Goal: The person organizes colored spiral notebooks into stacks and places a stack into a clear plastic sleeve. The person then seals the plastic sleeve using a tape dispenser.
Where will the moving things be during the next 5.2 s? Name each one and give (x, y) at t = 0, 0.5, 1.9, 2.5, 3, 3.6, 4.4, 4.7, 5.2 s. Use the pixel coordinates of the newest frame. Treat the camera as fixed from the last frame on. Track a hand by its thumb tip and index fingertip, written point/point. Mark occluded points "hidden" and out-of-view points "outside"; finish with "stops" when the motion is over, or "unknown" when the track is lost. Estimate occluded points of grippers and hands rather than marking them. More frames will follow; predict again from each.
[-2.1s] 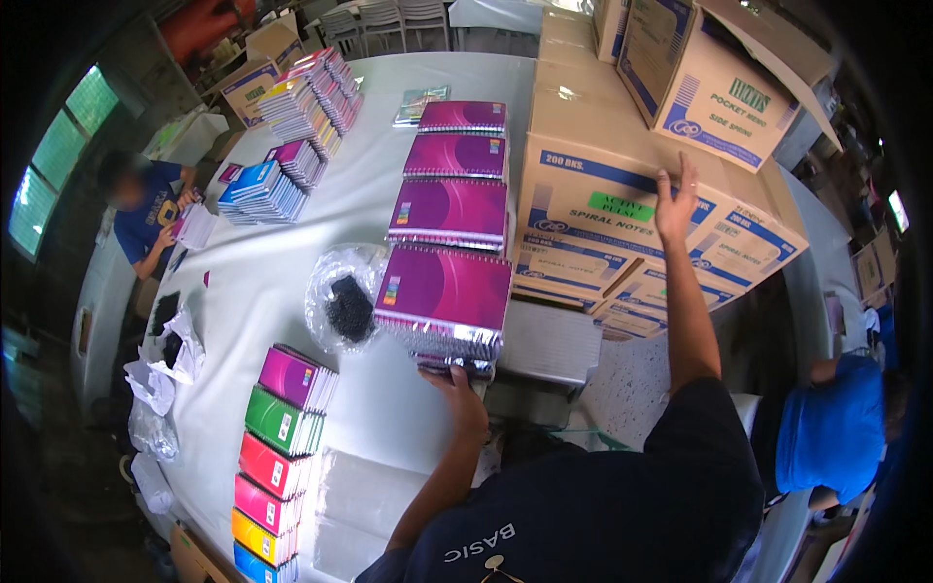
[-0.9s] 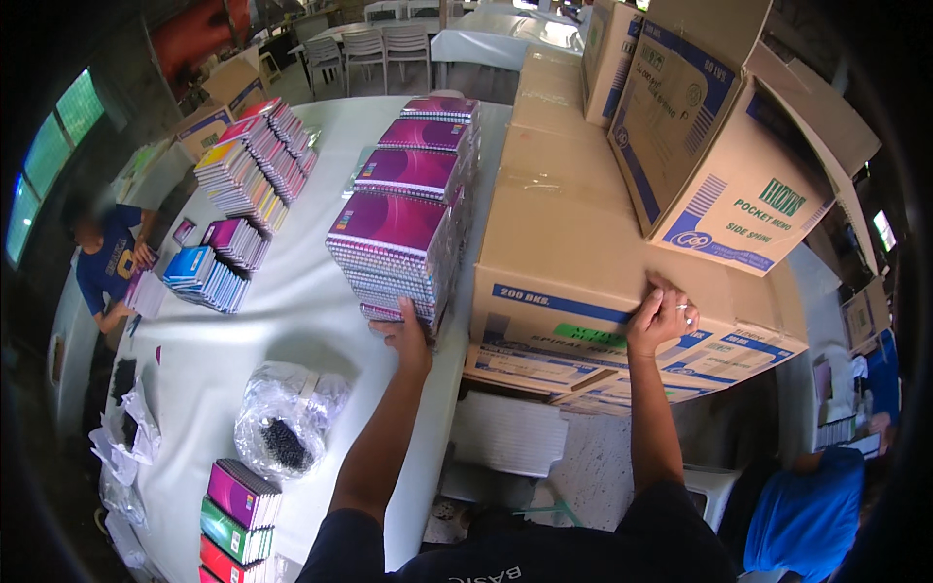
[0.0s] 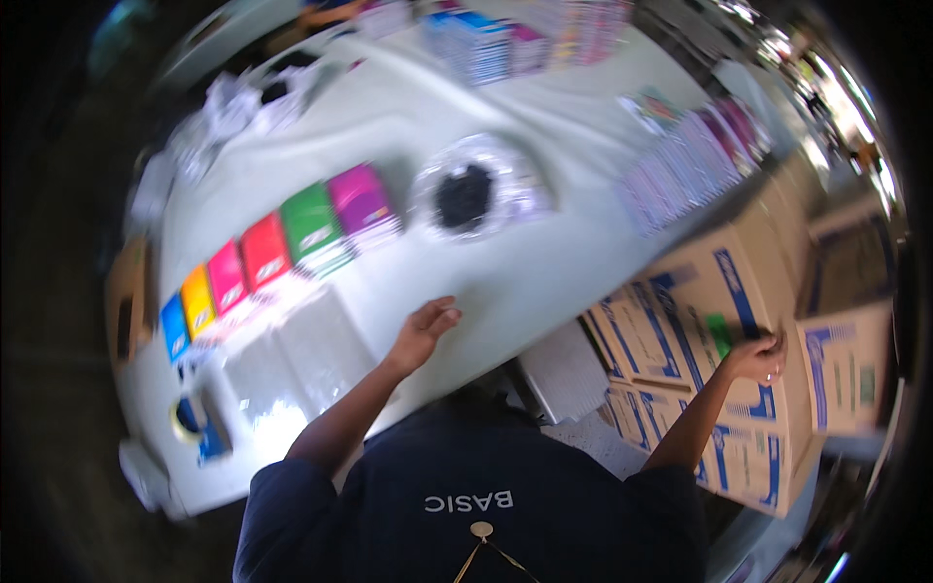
bundle of assorted spiral notebooks: hidden hidden (387, 310) (399, 281) (381, 290) (367, 298) (351, 305) (348, 309) (341, 306)
left hand: (451, 310)/(450, 298) (305, 380)/(277, 367) (348, 269)/(319, 237) (321, 277)/(324, 256) (376, 341)/(376, 310) (279, 281)/(277, 262) (224, 302)/(221, 306) (298, 318)/(293, 302) (338, 358)/(331, 337)
right hand: (776, 333)/(785, 332) (390, 210)/(395, 194) (399, 308)/(389, 298) (412, 254)/(388, 258) (393, 290)/(380, 278) (379, 282)/(367, 282) (368, 279)/(353, 283) (353, 297)/(346, 286) (344, 295)/(340, 289)

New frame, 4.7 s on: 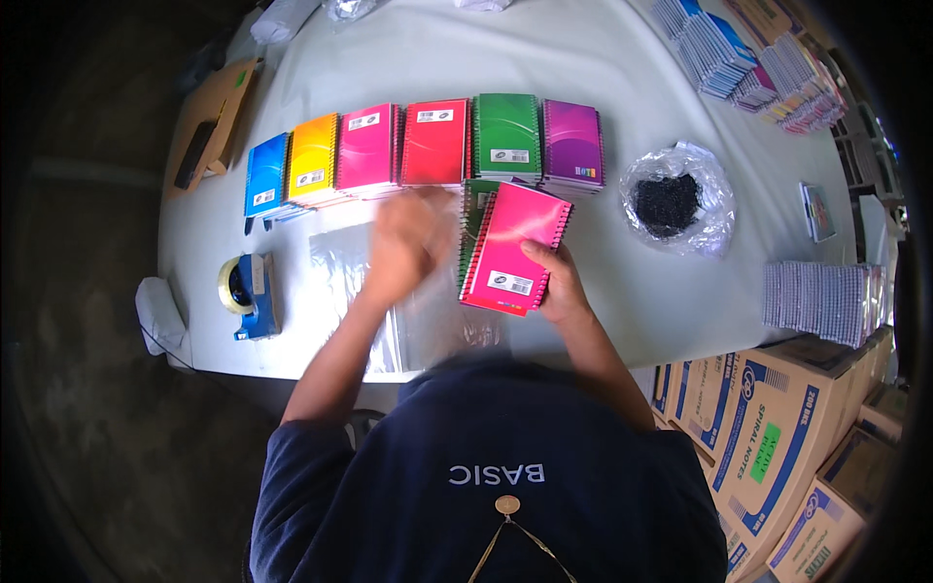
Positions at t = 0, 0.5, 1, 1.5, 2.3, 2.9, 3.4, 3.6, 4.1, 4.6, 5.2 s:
bundle of assorted spiral notebooks: (512, 249) (508, 245) (495, 253) (500, 270) (502, 261) (509, 260) (532, 293) (516, 317) (547, 300) (608, 294) (638, 310)
blue spiral notebook: (265, 175) (265, 175) (265, 175) (265, 175) (265, 175) (287, 135) (504, 278) (507, 333) (536, 317) (595, 312) (635, 325)
left hand: (448, 233)/(451, 213) (481, 301)/(487, 277) (424, 258)/(422, 234) (494, 300)/(463, 219) (428, 227)/(403, 199) (287, 145)/(284, 149) (485, 288)/(481, 274) (495, 308)/(531, 276) (532, 324)/(522, 254) (568, 332)/(572, 250) (615, 557)/(712, 540)
right hand: (528, 242)/(517, 221) (519, 236)/(506, 220) (528, 235)/(505, 221) (504, 292)/(525, 224) (520, 264)/(512, 234) (522, 254)/(517, 235) (550, 257)/(519, 249) (540, 266)/(493, 265) (540, 332)/(568, 263) (579, 324)/(608, 275) (619, 336)/(634, 280)

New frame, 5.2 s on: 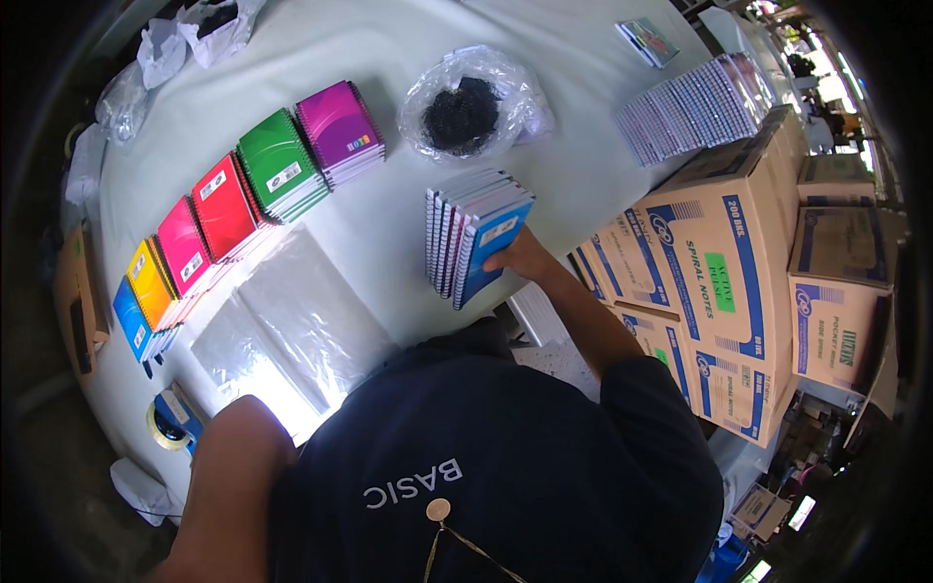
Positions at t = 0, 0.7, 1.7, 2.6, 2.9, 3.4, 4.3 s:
bundle of assorted spiral notebooks: (477, 236) (463, 258) (466, 249) (466, 249) (449, 220) (440, 218) (440, 218)
blue spiral notebook: (493, 249) hidden (435, 166) (438, 239) (436, 217) stops
left hand: (540, 523)/(628, 483) (556, 529)/(635, 524) (449, 194)/(437, 184) (388, 223)/(363, 199) (395, 182)/(409, 181) (351, 153)/(339, 126) (310, 208)/(310, 186)
right hand: (478, 270)/(466, 210) (456, 301)/(447, 241) (521, 158)/(524, 137) (485, 239)/(488, 210) (489, 218)/(464, 207) (487, 183)/(495, 153) (385, 169)/(357, 171)

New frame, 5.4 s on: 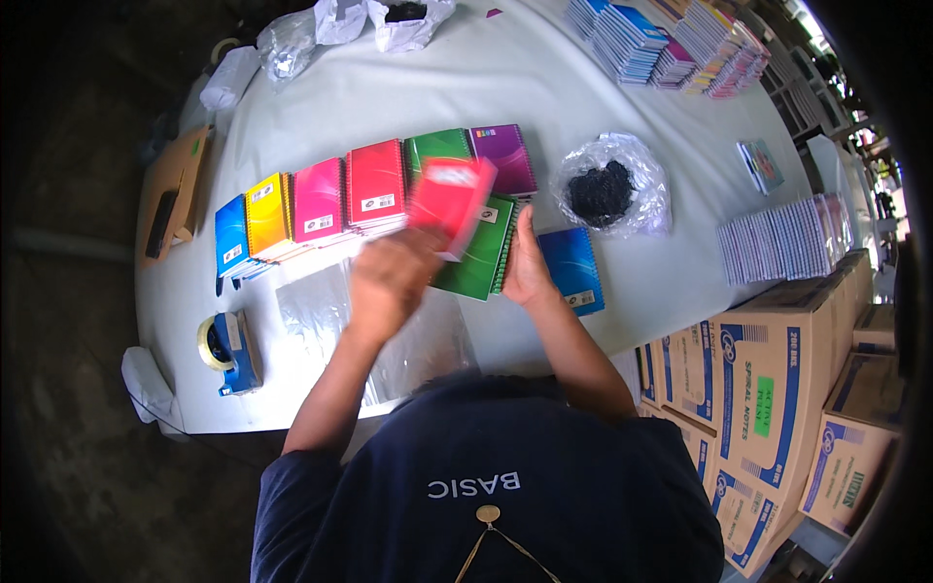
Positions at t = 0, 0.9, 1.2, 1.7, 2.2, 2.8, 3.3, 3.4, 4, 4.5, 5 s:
bundle of assorted spiral notebooks: (478, 251) (467, 297) (486, 272) (458, 279) (476, 276) (454, 282) (458, 301) (456, 292) (449, 301) (450, 289) (461, 277)
left hand: (428, 254)/(430, 236) (475, 260)/(488, 245) (386, 206)/(382, 190) (444, 302)/(431, 247) (426, 277)/(411, 229) (330, 244)/(306, 211) (336, 279)/(327, 263) (418, 320)/(415, 297) (457, 321)/(427, 272) (452, 306)/(434, 281) (333, 238)/(306, 208)
right hand: (518, 206)/(476, 205) (497, 251)/(462, 247) (498, 271)/(482, 251) (456, 303)/(470, 250) (472, 280)/(472, 257) (476, 251)/(461, 243) (473, 293)/(455, 285) (473, 285)/(457, 271) (448, 333)/(460, 269) (444, 312)/(452, 274) (467, 279)/(453, 258)

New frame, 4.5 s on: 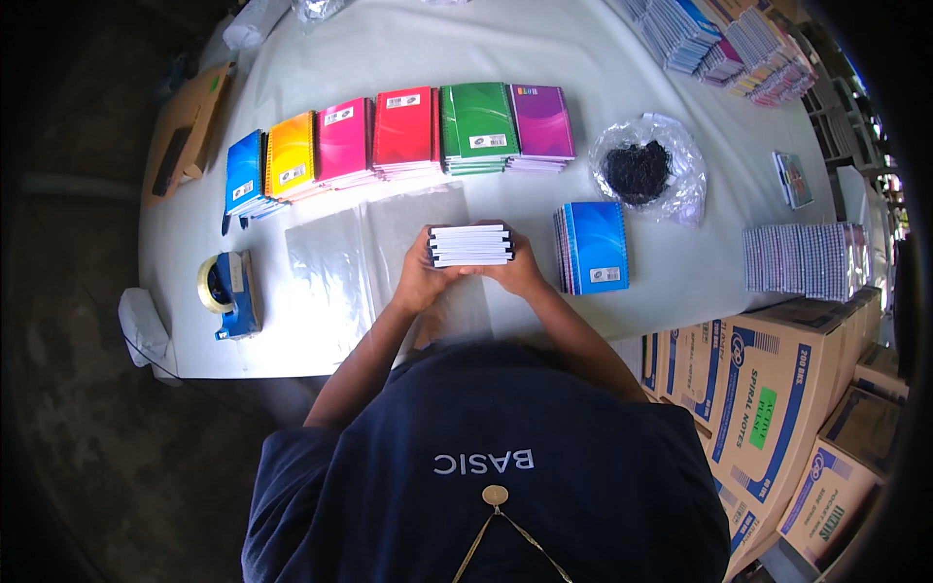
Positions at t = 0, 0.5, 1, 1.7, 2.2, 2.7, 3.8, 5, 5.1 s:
bundle of assorted spiral notebooks: (469, 245) (484, 233) (472, 239) (476, 242) (479, 238) (474, 242) (473, 257) (476, 246) (478, 239)
blue spiral notebook: (243, 172) (243, 172) (243, 172) (246, 172) (375, 169) (464, 233) (474, 280) (483, 277) (487, 277)
left hand: (470, 263)/(454, 235) (351, 180)/(325, 147) (432, 263)/(432, 229) (249, 189)/(226, 179) (352, 195)/(344, 193) (444, 237)/(430, 239) (483, 293)/(447, 224) (480, 281)/(468, 242) (483, 282)/(469, 240)
right hand: (461, 269)/(473, 230) (491, 236)/(477, 212) (484, 232)/(467, 220) (486, 239)/(471, 225) (497, 232)/(478, 219) (492, 243)/(476, 224) (488, 301)/(505, 216) (504, 287)/(513, 257) (503, 285)/(508, 258)

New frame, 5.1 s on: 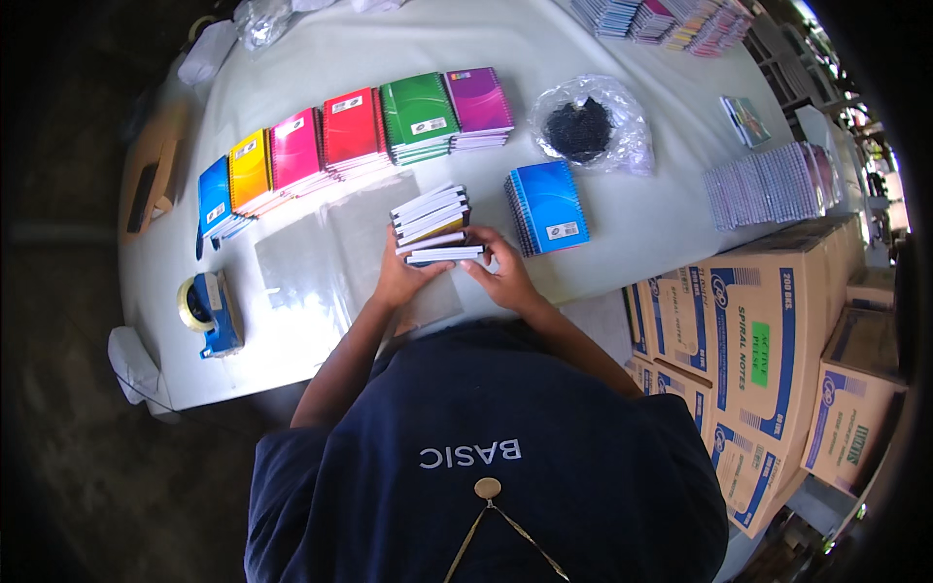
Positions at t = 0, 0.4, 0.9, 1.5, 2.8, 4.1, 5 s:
bundle of assorted spiral notebooks: (434, 226) (426, 242) (423, 241) (426, 256) (434, 248) (447, 218) (422, 208)
blue spiral notebook: (445, 255) hidden hidden hidden hidden (502, 239) (435, 238)
left hand: (447, 267)/(428, 230) (436, 274)/(392, 221) (435, 271)/(401, 225) (434, 283)/(406, 236) (447, 281)/(437, 250) (451, 255)/(429, 217) (435, 256)/(414, 219)
right hand: (464, 263)/(464, 236) (442, 274)/(468, 202) (444, 268)/(454, 228) (467, 275)/(459, 250) (436, 277)/(449, 213) (515, 262)/(507, 252) (448, 273)/(509, 246)

